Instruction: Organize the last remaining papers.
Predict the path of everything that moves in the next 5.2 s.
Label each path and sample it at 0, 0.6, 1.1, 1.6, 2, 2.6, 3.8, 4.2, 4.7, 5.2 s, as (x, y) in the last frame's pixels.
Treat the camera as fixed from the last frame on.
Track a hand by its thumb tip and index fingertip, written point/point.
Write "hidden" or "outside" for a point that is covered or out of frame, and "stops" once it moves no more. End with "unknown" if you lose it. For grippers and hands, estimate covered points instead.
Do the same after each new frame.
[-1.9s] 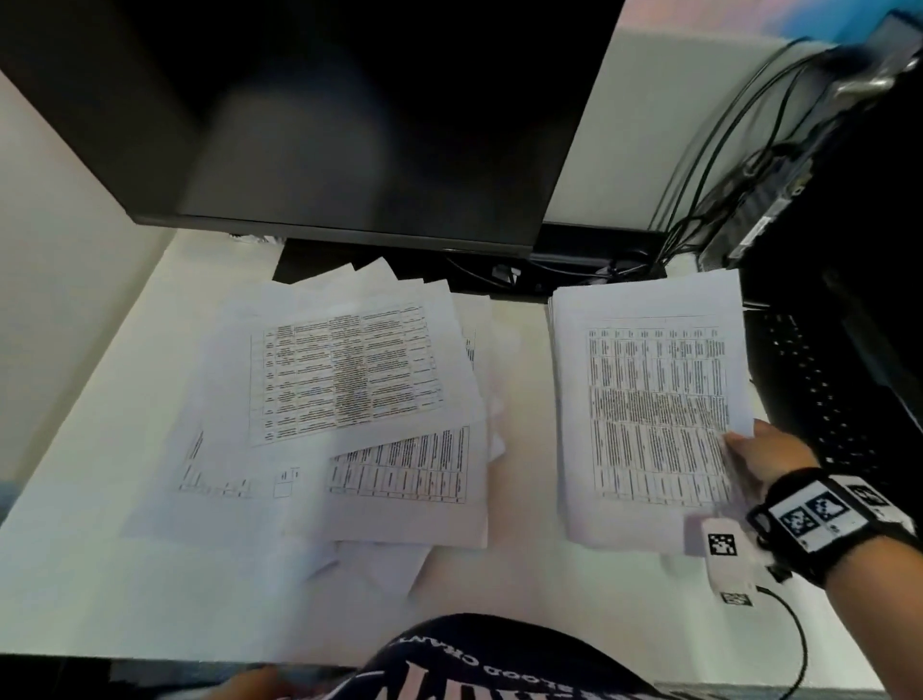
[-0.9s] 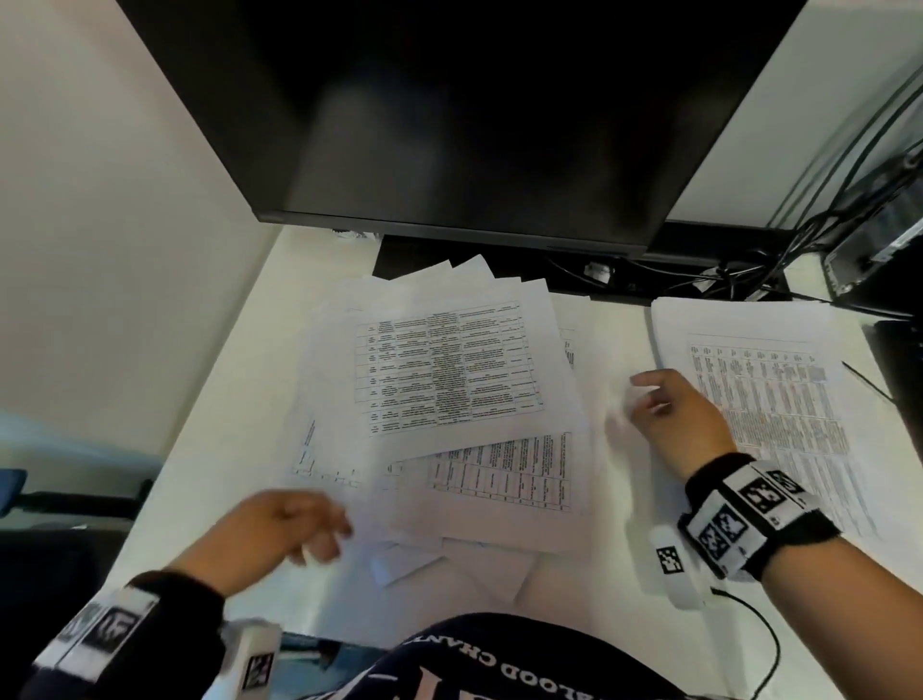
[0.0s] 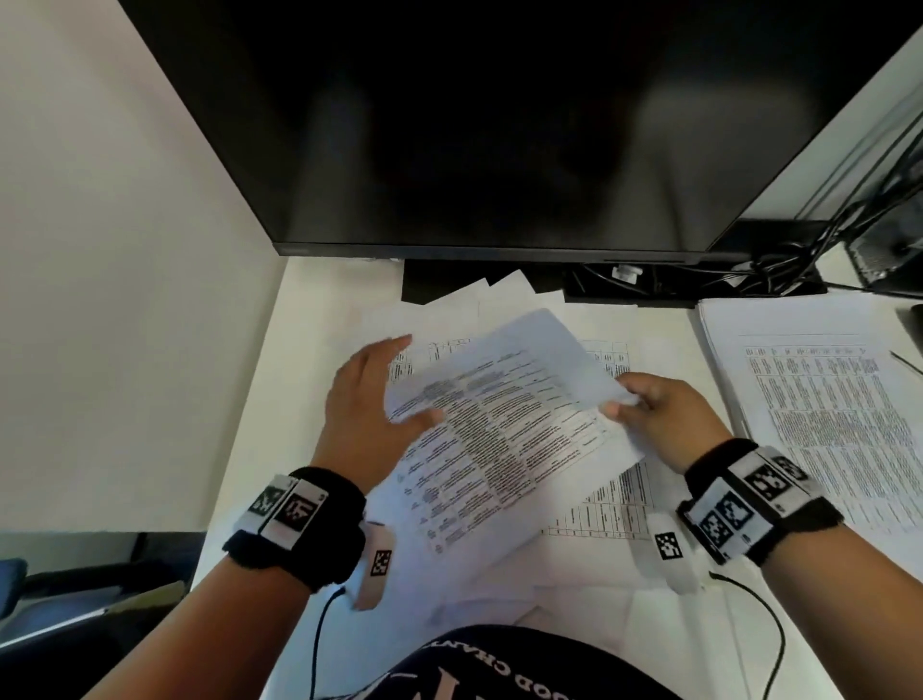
small bunch of printed sheets: (498, 440) (479, 482) (477, 457) (497, 474) (492, 479) (405, 468) (526, 443) (496, 363) (540, 340) (533, 346)
left hand: (440, 409)/(414, 342) (415, 422)/(406, 413) (430, 414)/(417, 420) (440, 438)/(403, 428) (455, 450)/(410, 419) (363, 436)/(338, 436) (451, 402)/(430, 380) (439, 358)/(412, 314) (515, 413)/(478, 339) (492, 392)/(470, 362)
right hand: (605, 403)/(589, 397) (630, 433)/(648, 414) (597, 419)/(599, 417) (593, 411)/(610, 391) (576, 409)/(568, 405) (593, 402)/(587, 378) (619, 356)/(608, 364) (594, 384)/(594, 326) (622, 378)/(637, 328) (663, 363)/(651, 352)

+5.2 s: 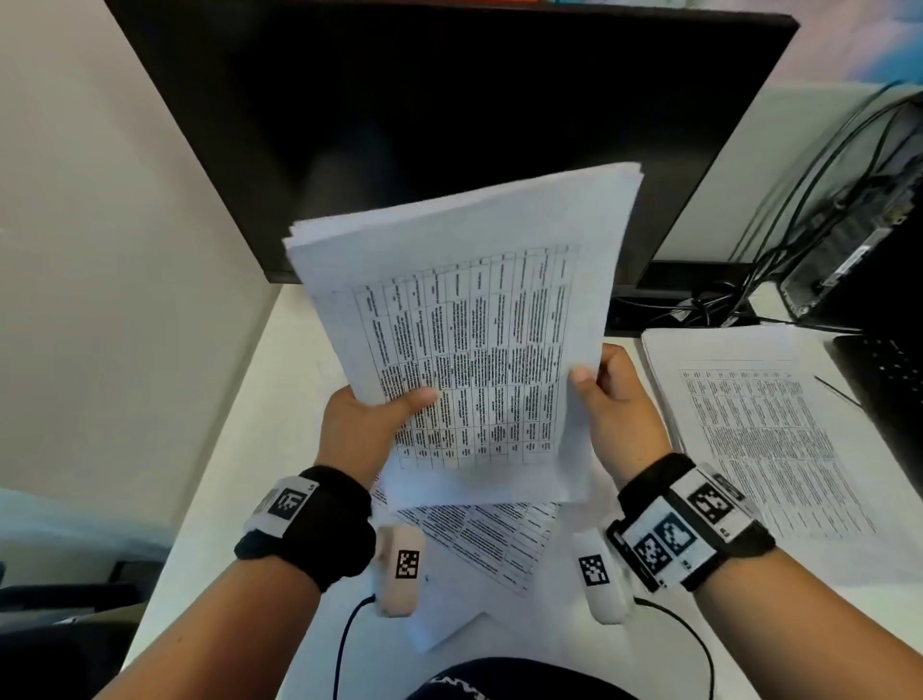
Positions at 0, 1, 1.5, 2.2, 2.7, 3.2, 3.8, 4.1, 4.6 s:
large bunch of loose printed sheets: (483, 546) (483, 546) (483, 546) (483, 546) (407, 465) (392, 450) (385, 484) (412, 469) (385, 423)

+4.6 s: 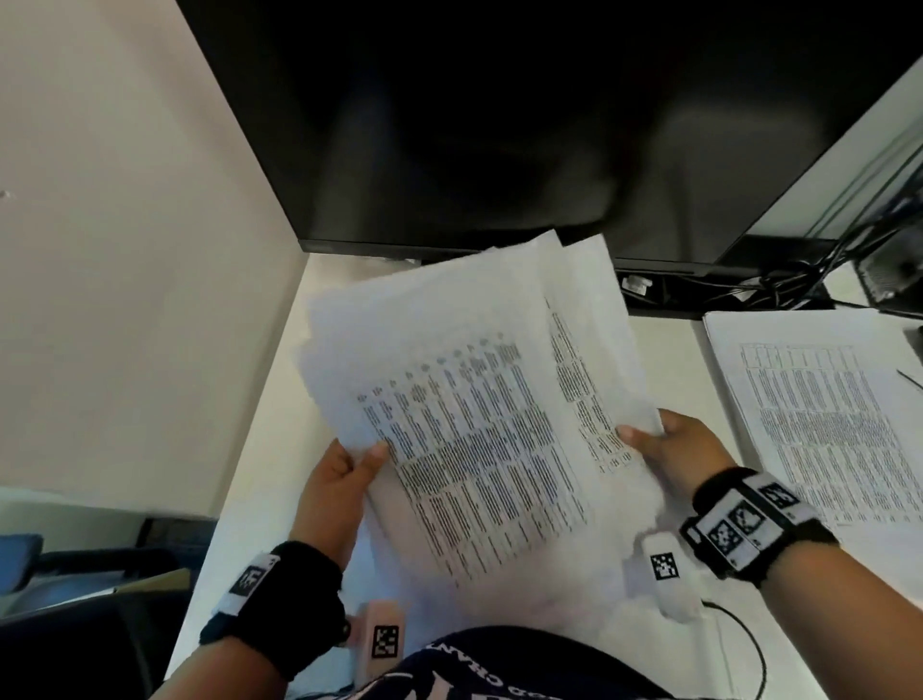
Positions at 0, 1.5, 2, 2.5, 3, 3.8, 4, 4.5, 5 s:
large bunch of loose printed sheets: (476, 440) (511, 531) (456, 434) (480, 509) (485, 512) (445, 457) (456, 450) (480, 471) (487, 484)
left hand: (386, 442)/(389, 425) (444, 548)/(442, 511) (398, 437)/(388, 417) (417, 523)/(414, 496) (406, 547)/(413, 504) (355, 425)/(360, 435) (364, 416)/(364, 429) (396, 451)/(397, 439) (374, 425)/(373, 437)
right hand: (610, 429)/(614, 428) (654, 430)/(648, 427) (599, 410)/(601, 408) (572, 407)/(561, 411) (538, 415)/(542, 403) (560, 436)/(560, 426) (571, 463)/(570, 441) (651, 475)/(695, 475) (667, 467)/(676, 492)

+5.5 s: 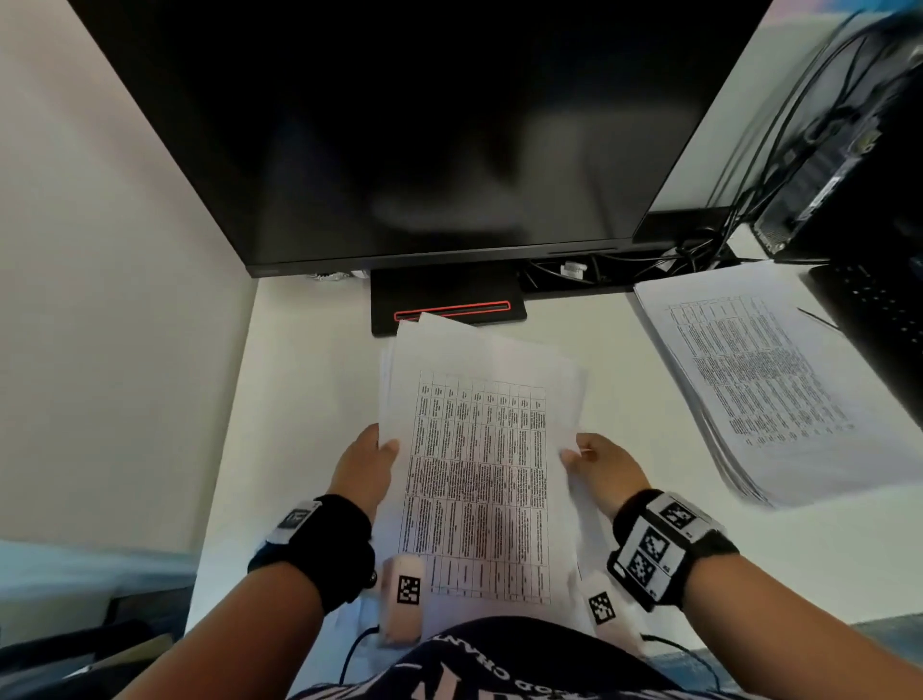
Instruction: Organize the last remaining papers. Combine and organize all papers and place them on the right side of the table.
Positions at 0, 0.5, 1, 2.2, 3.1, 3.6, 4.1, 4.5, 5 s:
thick stack of printed papers: (753, 368) (753, 368) (753, 368) (753, 368) (753, 368) (753, 368) (753, 368) (735, 391) (710, 313)
large bunch of loose printed sheets: (480, 479) (519, 303) (522, 331) (517, 322) (705, 332) (766, 371) (752, 369) hidden hidden
left hand: (394, 437)/(396, 429) (407, 315)/(396, 273) (391, 307)/(397, 278) (409, 305)/(415, 283) (619, 362)/(608, 348) (695, 394)/(682, 378) (688, 397)/(663, 390) (699, 389)/(673, 397) (669, 320)/(649, 282)
right hand: (565, 444)/(564, 444) (605, 314)/(626, 274) (609, 322)/(626, 303) (614, 284)/(657, 240) (801, 307)/(795, 300) (867, 378)/(846, 361) (834, 370)/(824, 381) (810, 385)/(801, 386) (802, 327)/(802, 292)

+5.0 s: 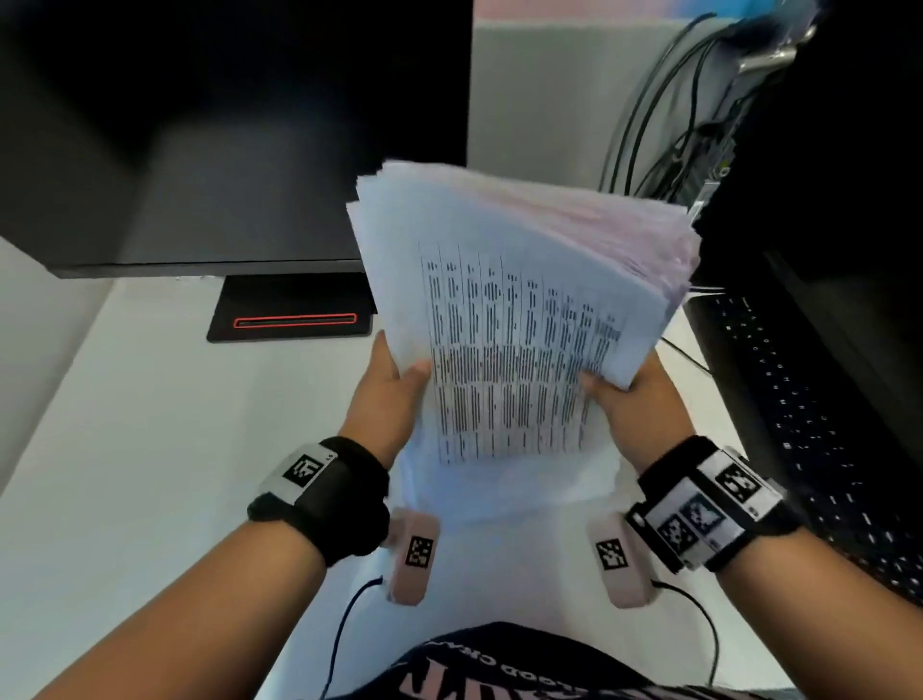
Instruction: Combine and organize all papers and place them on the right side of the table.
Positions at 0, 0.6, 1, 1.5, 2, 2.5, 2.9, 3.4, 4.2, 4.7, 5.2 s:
thick stack of printed papers: (512, 346) (327, 343) (341, 348) (258, 316) (301, 409) (258, 456) (251, 447) (288, 434) (520, 460) (575, 430) (586, 412)
left hand: (427, 356)/(417, 313) (281, 352)/(245, 304) (285, 367)/(269, 332) (233, 368)/(231, 341) (203, 407)/(199, 380) (201, 452)/(192, 407) (215, 445)/(204, 425) (233, 420)/(229, 407) (454, 478)/(463, 427) (526, 453)/(517, 403) (523, 452)/(495, 389)
right hand: (582, 372)/(594, 333) (460, 366)/(452, 356) (448, 389)/(468, 354) (421, 428)/(431, 413) (463, 451)/(491, 412) (418, 500)/(463, 409) (431, 435)/(411, 383) (392, 410)/(342, 390) (607, 449)/(623, 440) (659, 423)/(659, 423) (651, 406)/(661, 404)

